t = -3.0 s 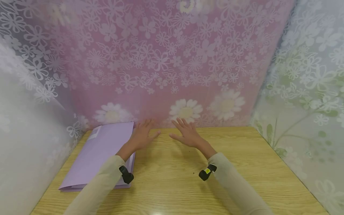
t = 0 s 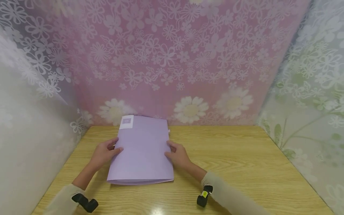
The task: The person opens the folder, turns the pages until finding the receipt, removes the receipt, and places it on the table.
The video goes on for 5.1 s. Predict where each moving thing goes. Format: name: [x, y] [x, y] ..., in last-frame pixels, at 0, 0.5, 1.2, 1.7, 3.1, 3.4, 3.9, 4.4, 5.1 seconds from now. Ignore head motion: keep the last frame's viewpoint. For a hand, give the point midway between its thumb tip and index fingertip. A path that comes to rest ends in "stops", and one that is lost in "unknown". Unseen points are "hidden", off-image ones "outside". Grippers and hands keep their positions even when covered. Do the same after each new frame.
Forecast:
purple folder: [142, 149] [162, 152] [164, 151] [164, 152] [164, 149] [160, 148] [142, 148] [138, 149] [137, 153]
left hand: [124, 143] [144, 148] [150, 150] [152, 151] [175, 163] [174, 150] [145, 131] [104, 134] [116, 158]
right hand: [170, 147] [189, 147] [194, 151] [194, 155] stops

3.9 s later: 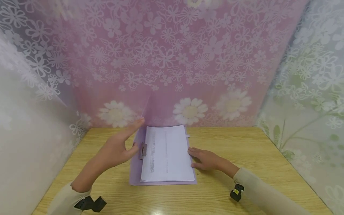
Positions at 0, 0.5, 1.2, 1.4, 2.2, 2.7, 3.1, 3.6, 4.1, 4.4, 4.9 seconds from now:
purple folder: [141, 149] [137, 150] [136, 154] [135, 155] [144, 155] [144, 155] [143, 152] stops
left hand: [144, 132] [103, 135] [115, 160] [121, 163] [131, 163] [133, 161] [143, 148] [159, 151] [165, 164] [165, 164] unknown
right hand: [193, 157] [193, 157] [194, 157] [194, 157] [202, 157] [202, 157] [201, 153] [195, 141] [195, 131] stops

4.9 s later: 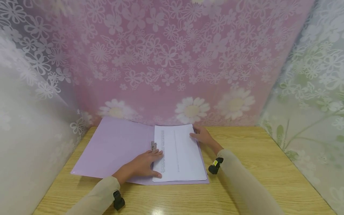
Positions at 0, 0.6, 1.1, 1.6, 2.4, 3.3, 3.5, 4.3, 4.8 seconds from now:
white page with a narrow strip of print: [177, 152] [177, 152] [176, 151] [175, 150] [166, 147] [146, 146] [142, 146] [137, 151] [138, 152]
right hand: [195, 128] [195, 126] [195, 132] [189, 143] [174, 151] [165, 153] [166, 151] [181, 139] [191, 133]

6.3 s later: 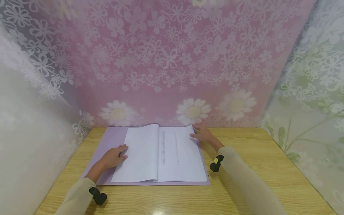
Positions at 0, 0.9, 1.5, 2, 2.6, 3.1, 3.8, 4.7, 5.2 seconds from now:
white page with a narrow strip of print: [180, 153] [180, 152] [178, 151] [175, 149] [165, 150] [157, 151] [146, 150] [140, 154] [141, 154]
right hand: [195, 129] [196, 128] [192, 138] [180, 146] [172, 152] [165, 153] [169, 146] [191, 130] [195, 128]

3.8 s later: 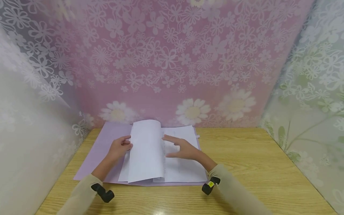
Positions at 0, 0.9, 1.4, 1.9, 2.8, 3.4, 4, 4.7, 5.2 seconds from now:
white page with a narrow strip of print: [146, 150] [141, 150] [137, 154] stops
white page with a narrow strip of print: [181, 159] [181, 159] [181, 159] [181, 159] [180, 153] [179, 152] [178, 151] [171, 152] [172, 150]
left hand: [136, 141] [129, 150] stops
right hand: [168, 146] [191, 130] [194, 128] [194, 129] [192, 129] [192, 129] [193, 135] [185, 140] [180, 142]

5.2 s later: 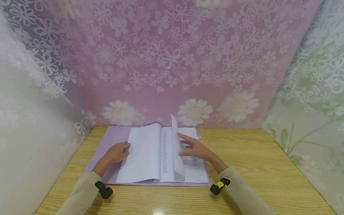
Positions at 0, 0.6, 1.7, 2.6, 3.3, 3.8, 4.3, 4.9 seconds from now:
white page with a narrow strip of print: [175, 150] [167, 150] [151, 150] [142, 153] stops
white page with paragraphs of text: [192, 161] [192, 161] [192, 161] [192, 161] [192, 161] [192, 161] [186, 154] [190, 152]
left hand: [134, 148] [147, 136] [143, 138] [133, 142] [138, 146] stops
right hand: [182, 143] [174, 144] [172, 144] [196, 132] stops

